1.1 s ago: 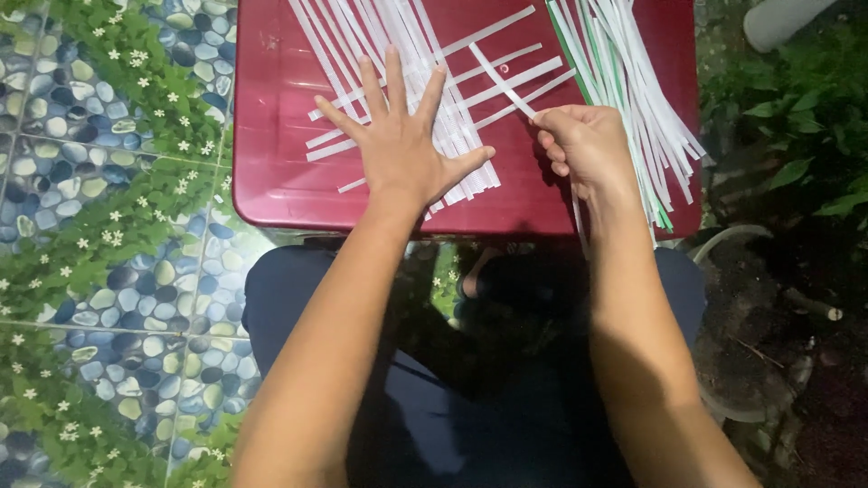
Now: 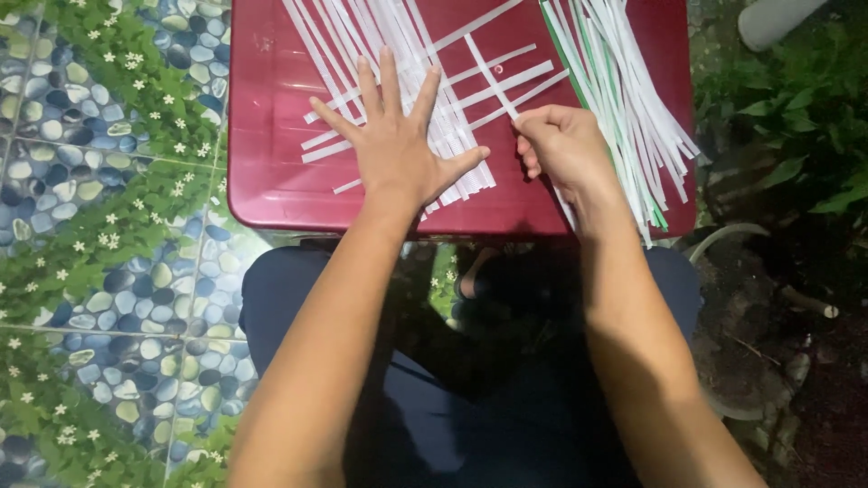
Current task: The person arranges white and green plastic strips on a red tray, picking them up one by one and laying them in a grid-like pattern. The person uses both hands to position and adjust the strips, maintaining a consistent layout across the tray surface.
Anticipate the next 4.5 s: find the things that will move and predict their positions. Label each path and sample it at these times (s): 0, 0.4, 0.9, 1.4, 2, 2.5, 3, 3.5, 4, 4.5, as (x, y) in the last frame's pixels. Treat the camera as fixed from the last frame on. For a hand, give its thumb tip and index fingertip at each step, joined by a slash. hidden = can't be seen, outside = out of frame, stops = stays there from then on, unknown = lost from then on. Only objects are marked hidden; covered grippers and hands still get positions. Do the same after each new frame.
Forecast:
white plastic strip: (525, 133) (510, 158) (491, 141) (474, 120) (462, 108) (455, 91) (453, 71) (459, 75) (448, 71) (444, 69)
right hand: (519, 126)/(510, 130) (505, 134)/(499, 136) (492, 150)/(496, 141) (491, 156)/(489, 137) (489, 157)/(499, 102) (486, 158)/(494, 109) (489, 163)/(508, 136) (498, 178)/(488, 147) (495, 179)/(473, 138) (495, 170)/(473, 135)

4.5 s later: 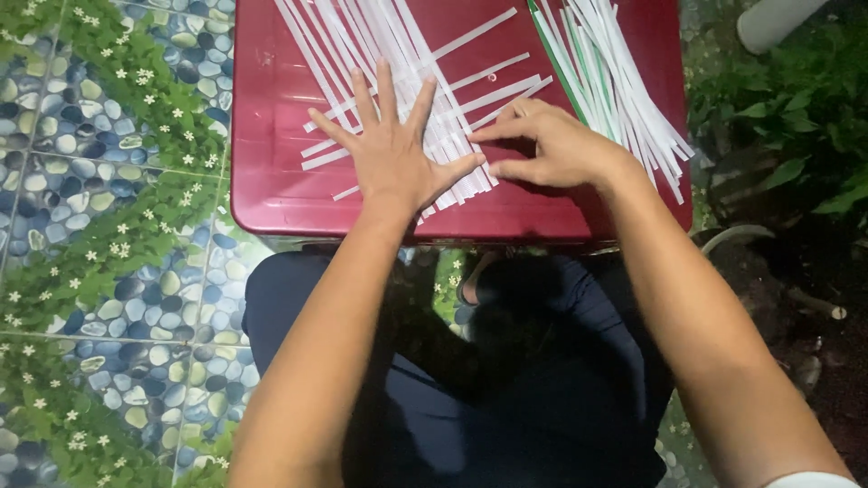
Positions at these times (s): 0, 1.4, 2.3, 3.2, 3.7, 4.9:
right hand: (493, 173)/(470, 139) (458, 88)/(438, 68) (474, 122)/(450, 98) (473, 103)/(455, 103) (474, 104)/(457, 105) (474, 121)/(459, 103)

